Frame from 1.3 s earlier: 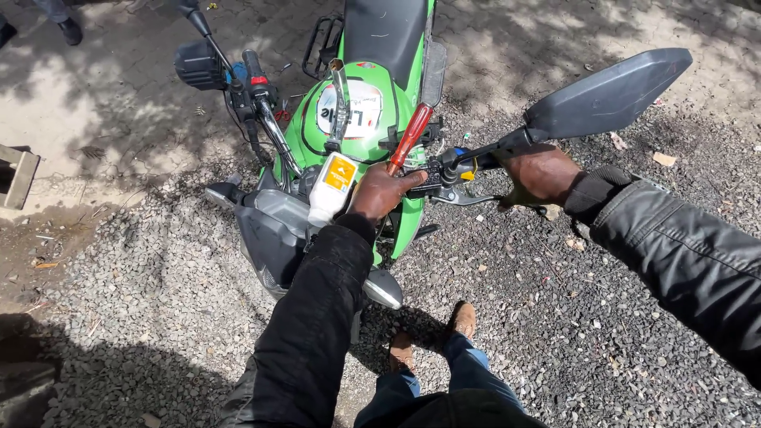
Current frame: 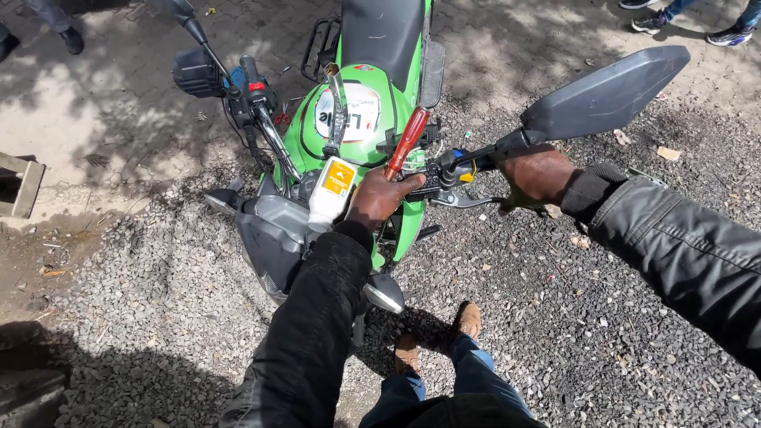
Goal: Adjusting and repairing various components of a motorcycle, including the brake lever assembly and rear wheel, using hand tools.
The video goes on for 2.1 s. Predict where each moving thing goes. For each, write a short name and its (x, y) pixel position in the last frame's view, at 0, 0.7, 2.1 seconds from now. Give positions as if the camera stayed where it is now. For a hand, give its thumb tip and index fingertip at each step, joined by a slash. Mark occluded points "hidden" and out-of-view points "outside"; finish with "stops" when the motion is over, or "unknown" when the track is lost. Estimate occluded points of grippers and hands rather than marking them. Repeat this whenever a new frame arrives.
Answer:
right hand: (503, 207)/(521, 185) (500, 217)/(518, 190) (493, 191)/(502, 162)

